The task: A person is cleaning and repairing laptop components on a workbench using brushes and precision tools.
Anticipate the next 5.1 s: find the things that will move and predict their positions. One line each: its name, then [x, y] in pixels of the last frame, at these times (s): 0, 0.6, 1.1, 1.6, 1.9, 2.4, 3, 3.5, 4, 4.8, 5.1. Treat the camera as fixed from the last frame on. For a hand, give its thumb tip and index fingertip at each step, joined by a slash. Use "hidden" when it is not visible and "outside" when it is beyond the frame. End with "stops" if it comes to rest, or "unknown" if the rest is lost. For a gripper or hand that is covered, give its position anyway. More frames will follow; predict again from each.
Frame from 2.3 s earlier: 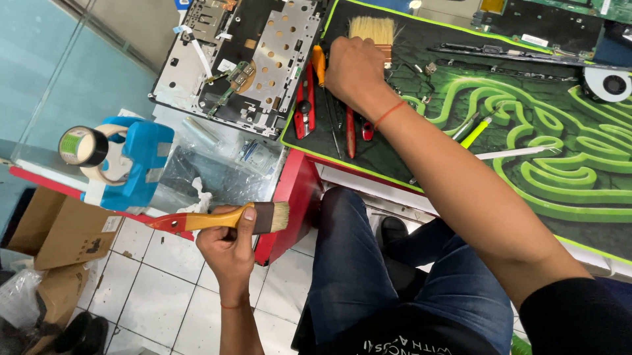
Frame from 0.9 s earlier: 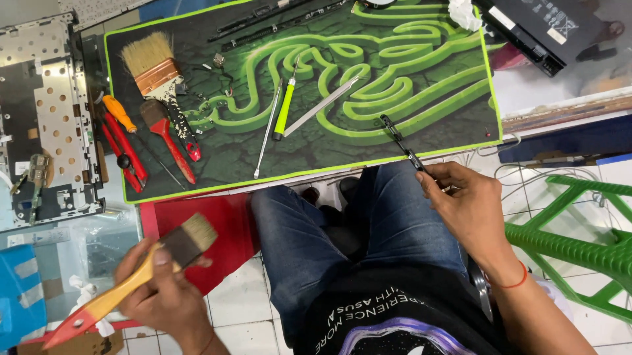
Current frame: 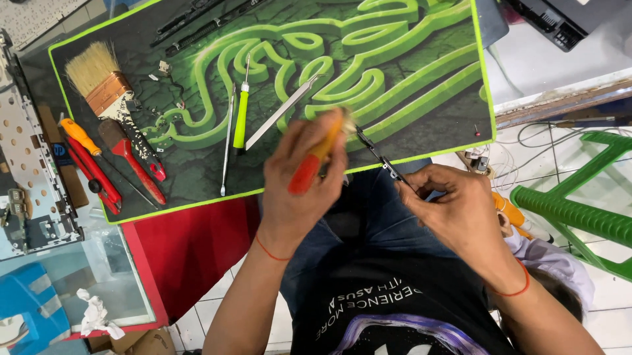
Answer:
yellow paintbrush with red-tipped handle: [324, 148] [312, 160] [328, 164] [366, 176] [363, 164] [334, 147] [329, 169] [349, 162] [360, 187] [374, 190] [368, 189]
long black laptop hinge bracket: [399, 179] [405, 182] [400, 182] [404, 186] [405, 188] [400, 184] [393, 180] [398, 184] [403, 180] [398, 155] [392, 152]
left hand: [340, 137]/[338, 111] [336, 144]/[330, 121] [362, 158]/[355, 145] [384, 168]/[378, 149] [383, 159]/[380, 148] [348, 140]/[347, 123] [344, 157]/[345, 136] [362, 161]/[367, 139] [357, 172]/[373, 156] [357, 174]/[394, 149] [346, 173]/[388, 145]
right hand: [395, 188]/[403, 188] [402, 182]/[402, 187] [397, 185]/[395, 191] [399, 181]/[391, 186] [401, 182]/[396, 185] [394, 183]/[394, 188] [389, 187]/[396, 198] [394, 186]/[397, 198] [397, 180]/[398, 188] [419, 194]/[421, 169] [416, 196]/[417, 172]

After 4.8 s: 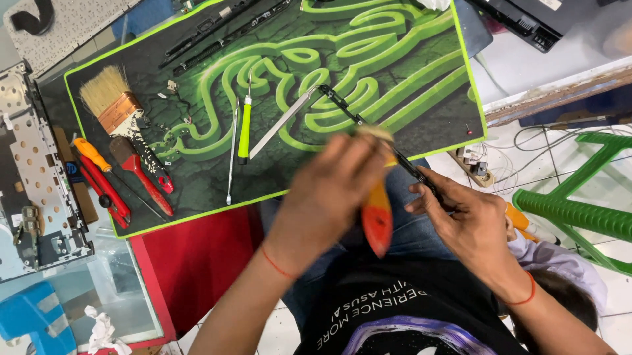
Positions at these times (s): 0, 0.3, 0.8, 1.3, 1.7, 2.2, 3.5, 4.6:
yellow paintbrush with red-tipped handle: [375, 187] [370, 187] [398, 223] [305, 142] [283, 177] [340, 172] [339, 151] [348, 163]
long black laptop hinge bracket: [397, 156] [391, 154] [389, 155] [478, 163] [427, 200] [417, 215] [417, 192] [399, 187]
left hand: [358, 173]/[391, 147] [348, 173]/[386, 144] [388, 216]/[419, 196] [327, 134]/[332, 114] [318, 166]/[319, 145] [355, 167]/[370, 146] [334, 154]/[360, 137] [377, 171]/[379, 157]
right hand: [420, 192]/[420, 168] [417, 194]/[416, 172] [413, 196]/[416, 179] [531, 164]/[525, 156] [414, 140]/[394, 151] [394, 184]/[377, 185] [403, 178]/[384, 184] [392, 188]/[386, 179]

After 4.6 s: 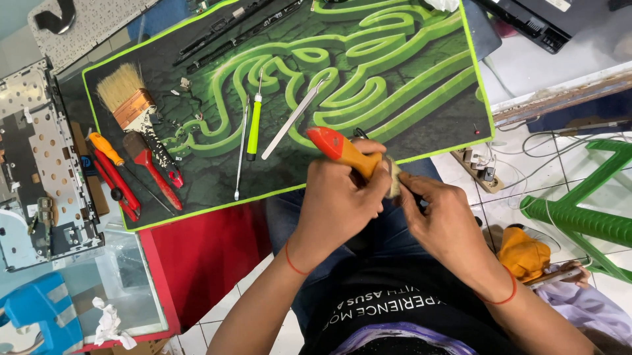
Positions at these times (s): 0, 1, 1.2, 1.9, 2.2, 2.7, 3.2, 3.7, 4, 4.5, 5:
yellow paintbrush with red-tipped handle: [357, 160] [319, 125] [324, 127] [357, 162] [362, 167] [343, 173] [368, 172] [348, 185] [353, 182] [294, 187] [359, 193]
long black laptop hinge bracket: [407, 187] [396, 179] [396, 177] [397, 174] [397, 171] [394, 172] [393, 178] [385, 179] [390, 172] [387, 160] [388, 153]
left hand: [386, 169]/[389, 155] [339, 125]/[339, 109] [350, 129]/[344, 115] [380, 163]/[376, 142] [384, 172]/[381, 145] [376, 172]/[375, 144] [387, 168]/[378, 145] [375, 182]/[368, 159] [377, 169]/[370, 163] [346, 165]/[333, 142] [392, 192]/[389, 173]
right hand: [400, 188]/[394, 179] [404, 205]/[397, 180] [419, 228]/[402, 236] [423, 219]/[398, 186] [413, 211]/[392, 211] [456, 172]/[393, 183] [437, 187]/[380, 178] [400, 225]/[390, 183] [404, 226]/[406, 176] [419, 223]/[393, 182] [427, 209]/[400, 179]

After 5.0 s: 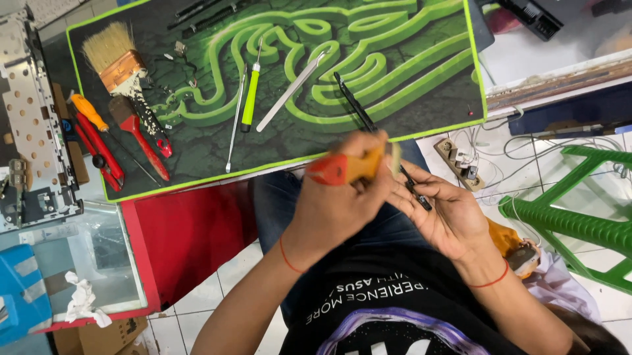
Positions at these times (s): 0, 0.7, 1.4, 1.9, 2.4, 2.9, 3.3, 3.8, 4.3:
yellow paintbrush with red-tipped handle: [355, 166] [393, 211] [202, 171] [117, 280] [110, 264] [99, 270] stops
long black laptop hinge bracket: [380, 140] [378, 148] [383, 115] outside outside outside outside stops
small USB port circuit board: [18, 182] [18, 182] [18, 182] [18, 182] [18, 182] [18, 182] [28, 176] [176, 134] [350, 118]
left hand: [389, 165]/[386, 148] [411, 204]/[408, 190] [231, 166]/[209, 154] [107, 280]/[127, 288] [105, 269]/[110, 275] [63, 262]/[68, 257] [32, 193]/[33, 188] [162, 169]/[170, 173] [314, 128]/[320, 118]
right hand: [417, 191]/[392, 161] [420, 176]/[384, 158] [413, 190]/[405, 147] [389, 20]/outside outside outside [341, 51]/[324, 31] [363, 104]/[359, 81] [378, 128]/[378, 84]

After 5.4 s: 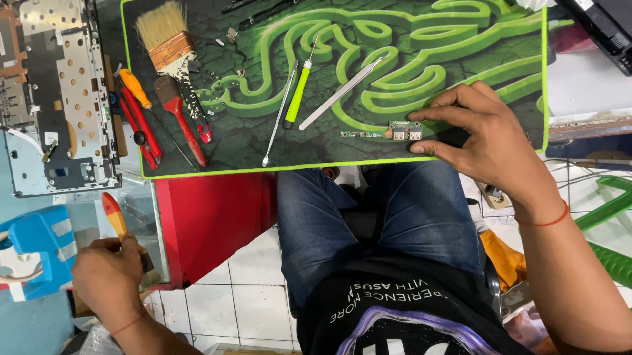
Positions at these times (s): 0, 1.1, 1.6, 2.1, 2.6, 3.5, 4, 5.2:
yellow paintbrush with red-tipped handle: [125, 237] [176, 215] [402, 141] [424, 157] [405, 113] [414, 110] [407, 119] [378, 115]
small USB port circuit board: [393, 132] [390, 135] [415, 135] [419, 131] [410, 138] [414, 137] [397, 139] [408, 136]
left hand: [128, 234]/[119, 244] [202, 188]/[183, 206] [404, 138]/[407, 138] [410, 154]/[412, 157] [400, 124]/[387, 128] [405, 139]/[382, 136] [384, 112]/[377, 120] [409, 130]/[377, 149]

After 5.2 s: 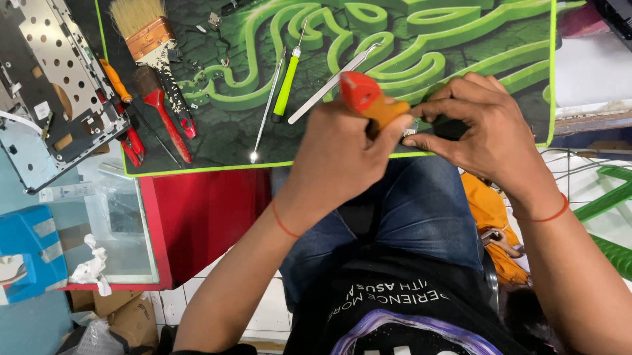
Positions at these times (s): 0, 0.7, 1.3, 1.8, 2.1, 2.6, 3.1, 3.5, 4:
yellow paintbrush with red-tipped handle: [377, 106] [383, 100] [395, 107] [436, 128] [421, 138] [347, 88] [313, 129] [332, 108] [375, 113]
small USB port circuit board: [410, 128] [409, 129] [408, 129] [400, 129] [395, 129] [387, 129] [393, 120] [393, 116] [401, 123]
left hand: [411, 123]/[376, 143] [403, 126]/[364, 147] [402, 131]/[386, 126] [409, 130]/[436, 121] [433, 141]/[418, 148] [368, 105]/[361, 94] [359, 138]/[353, 122] [374, 117]/[366, 106] [399, 112]/[383, 110]
right hand: [407, 145]/[419, 116] [406, 142]/[411, 118] [405, 140]/[411, 118] [408, 140]/[425, 125] [403, 159]/[420, 125] [405, 140]/[407, 117] [409, 130]/[412, 122] [407, 125]/[416, 118] [407, 123]/[412, 123]

